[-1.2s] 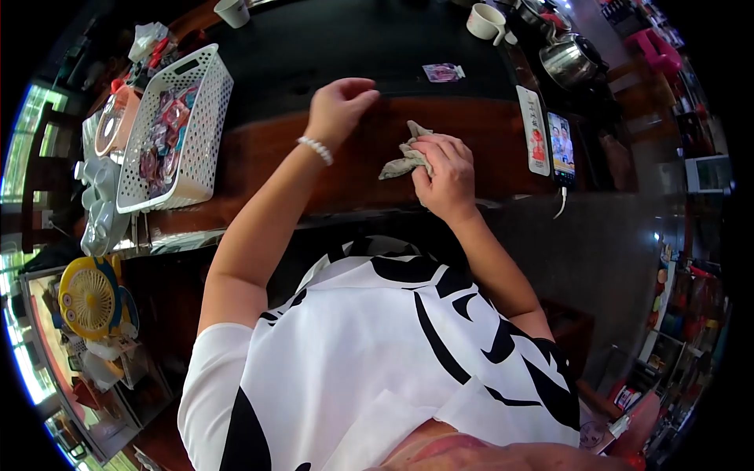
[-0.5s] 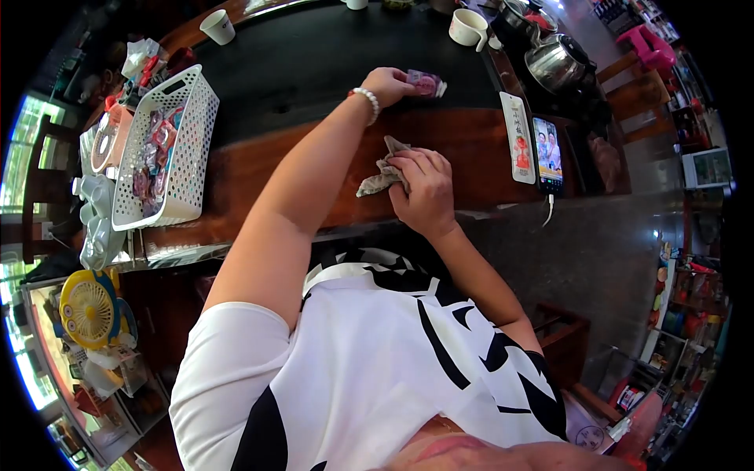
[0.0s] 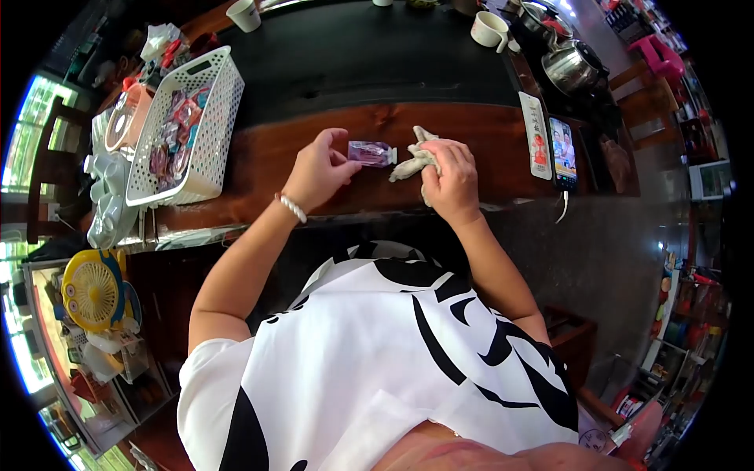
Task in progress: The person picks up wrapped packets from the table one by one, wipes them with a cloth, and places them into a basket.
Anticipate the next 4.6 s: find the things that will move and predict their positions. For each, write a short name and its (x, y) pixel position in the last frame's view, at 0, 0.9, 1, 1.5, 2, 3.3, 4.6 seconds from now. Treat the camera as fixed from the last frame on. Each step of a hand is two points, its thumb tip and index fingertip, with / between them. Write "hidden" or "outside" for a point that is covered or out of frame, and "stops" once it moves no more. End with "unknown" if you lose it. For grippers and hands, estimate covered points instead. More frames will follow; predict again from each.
purple wrapped packet: (371, 153) (347, 154) (357, 155) (361, 155) (364, 156) (351, 167) (351, 169)
gray cleaning cloth: (417, 158) (370, 166) (383, 161) (359, 168) (392, 168) (376, 161) (382, 162)
left hand: (355, 165)/(346, 136) (340, 184)/(347, 167) (339, 184)/(349, 168) (338, 183)/(343, 173) (352, 154)/(345, 146) (348, 194)/(351, 186) (349, 188)/(344, 161)
right hand: (431, 163)/(424, 147) (387, 182)/(368, 166) (400, 178)/(383, 156) (372, 186)/(349, 167) (405, 179)/(392, 167) (384, 173)/(370, 155) (394, 180)/(381, 159)

